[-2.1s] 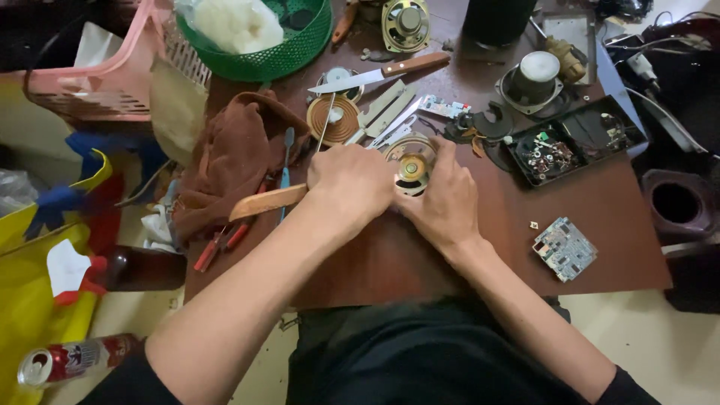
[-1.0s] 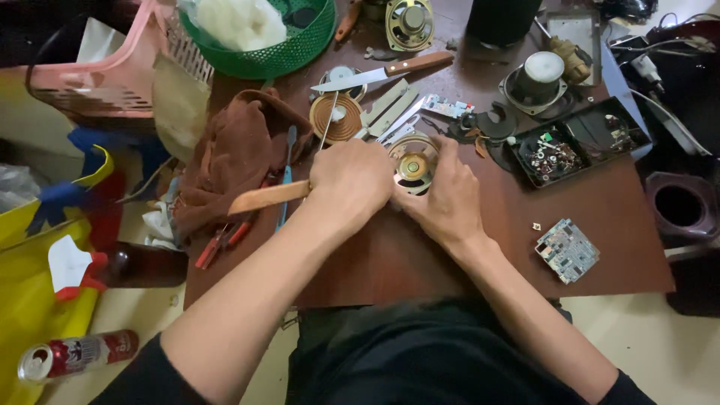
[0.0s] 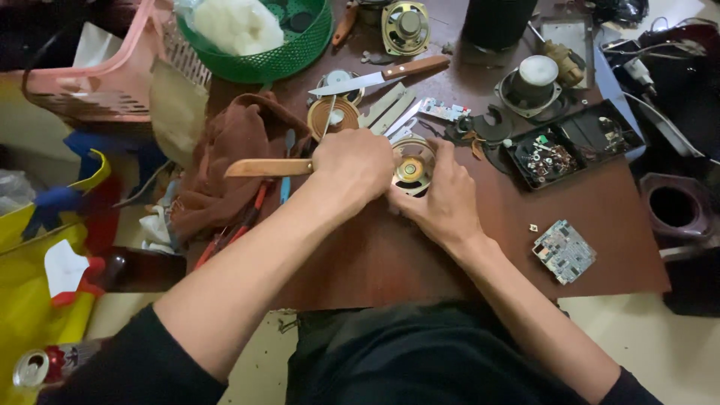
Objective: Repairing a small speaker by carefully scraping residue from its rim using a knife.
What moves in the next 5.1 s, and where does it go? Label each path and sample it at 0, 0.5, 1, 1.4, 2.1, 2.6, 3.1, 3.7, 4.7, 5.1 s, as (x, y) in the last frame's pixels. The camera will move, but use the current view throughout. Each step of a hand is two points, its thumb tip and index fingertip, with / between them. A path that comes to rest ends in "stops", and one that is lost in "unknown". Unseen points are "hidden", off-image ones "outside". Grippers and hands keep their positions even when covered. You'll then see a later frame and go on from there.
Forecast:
knife with long light wooden handle: (304, 166) (305, 171) (305, 168) (309, 159) (289, 183) (311, 164) (305, 146) (312, 163) (306, 158) (310, 157)
left hand: (381, 158)/(371, 161) (379, 162)/(370, 165) (387, 160)/(377, 165) (392, 166)/(379, 158) (371, 165)/(363, 167) (383, 167)/(372, 159) (382, 178)/(372, 157) (380, 161)/(381, 159) stops

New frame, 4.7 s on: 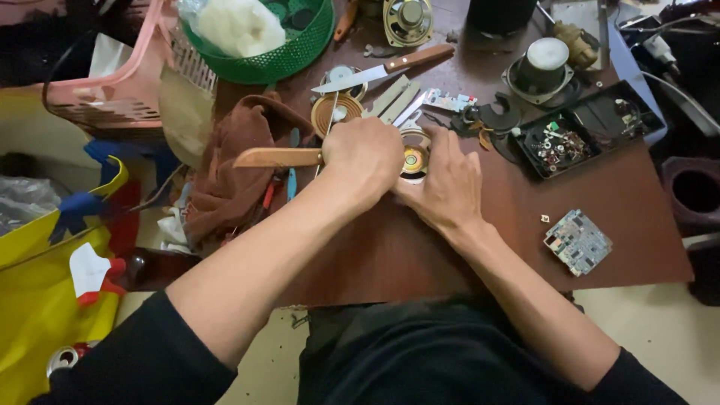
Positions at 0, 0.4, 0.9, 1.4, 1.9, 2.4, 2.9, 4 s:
left hand: (379, 154)/(380, 152) (384, 154)/(386, 155) (380, 158)/(382, 156) (385, 157)/(382, 158) (378, 150)/(380, 164) (386, 152)/(391, 165) (388, 151)/(392, 163) (375, 150)/(373, 159)

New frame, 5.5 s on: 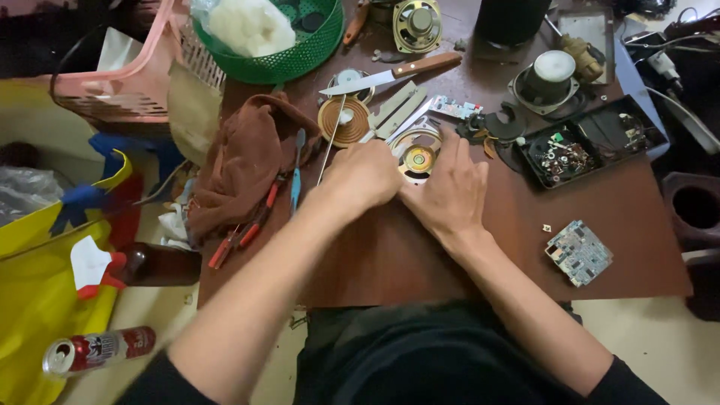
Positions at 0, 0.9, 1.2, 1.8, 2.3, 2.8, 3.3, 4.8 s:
knife with long light wooden handle: hidden (316, 184) (319, 186) (308, 178) (289, 177) (312, 170) (324, 187) (316, 173)
left hand: (395, 163)/(380, 171) (392, 163)/(367, 177) (386, 183)/(378, 197) (399, 187)/(377, 165) (398, 161)/(380, 163) (391, 178)/(377, 160) (385, 150)/(389, 161) (384, 146)/(384, 156)
right hand: (391, 171)/(442, 128) (385, 180)/(430, 131) stops

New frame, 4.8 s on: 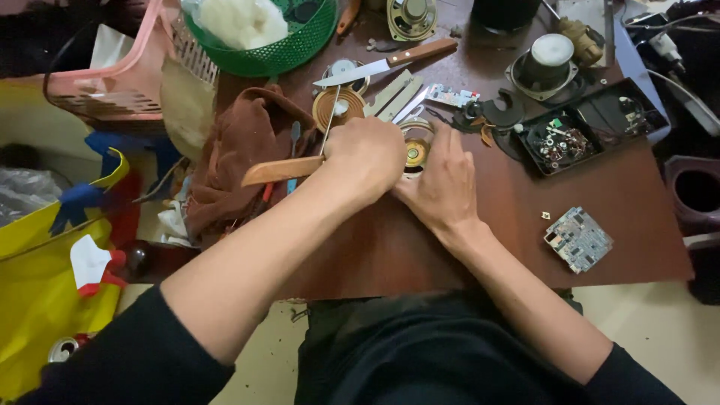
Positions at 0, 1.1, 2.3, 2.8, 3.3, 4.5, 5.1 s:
knife with long light wooden handle: (313, 165) (303, 159) (307, 172) (312, 183) (299, 181) (320, 154) (321, 166)
left hand: (381, 136)/(381, 147) (382, 163)/(374, 168) (377, 164)/(373, 172) (378, 177)/(379, 184) (371, 162)/(368, 176) (385, 151)/(385, 152) (400, 165)/(399, 156)
right hand: (385, 174)/(428, 122) (383, 180)/(414, 115) (388, 180)/(410, 109) (395, 182)/(406, 106) (387, 183)/(413, 113) (394, 172)/(437, 118) (405, 187)/(438, 140)

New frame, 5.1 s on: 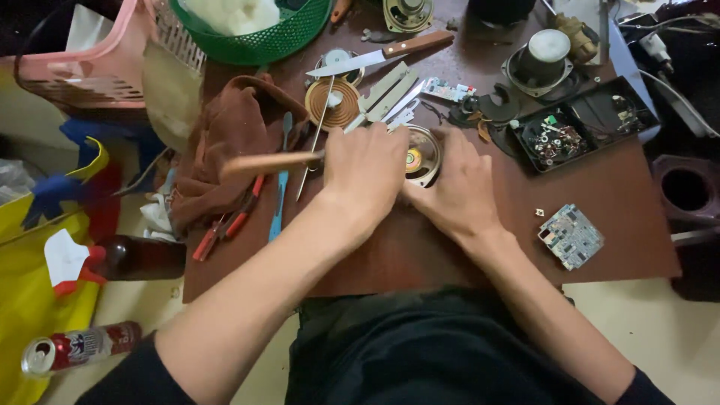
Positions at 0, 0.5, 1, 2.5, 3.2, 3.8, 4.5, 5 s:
knife with long light wooden handle: (313, 159) (317, 134) (318, 132) (319, 132) (326, 135) stops
left hand: (394, 159)/(393, 150) (396, 136)/(397, 137) (405, 138)/(406, 144) (406, 139)/(404, 141) (405, 137)/(407, 142) stops

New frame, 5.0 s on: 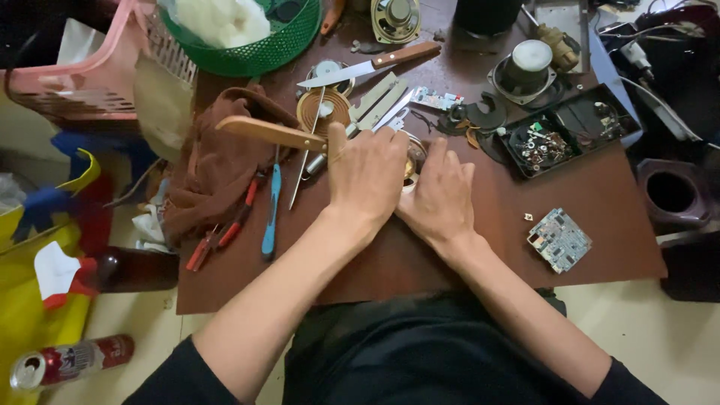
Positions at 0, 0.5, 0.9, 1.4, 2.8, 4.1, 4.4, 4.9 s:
small round metal speaker frame: (411, 164) (409, 164) (409, 164) (411, 164) (410, 163) (407, 146) (412, 156) (408, 163)
knife with long light wooden handle: (317, 143) (314, 141) (322, 131) (321, 136) (316, 143) (293, 207) (315, 198) (317, 205)
left hand: (398, 146)/(399, 152) (395, 152)/(397, 150) (398, 150)/(402, 157) (402, 157)/(402, 157) (393, 153)/(397, 151) (379, 175)/(381, 168) (385, 171)/(391, 176) (383, 177)/(387, 183)
right hand: (396, 182)/(426, 153) (400, 182)/(424, 151) (396, 183)/(429, 152) (399, 188)/(433, 149) (402, 187)/(425, 153) (417, 132)/(425, 127) (429, 140)/(438, 155) (423, 160)/(437, 179)

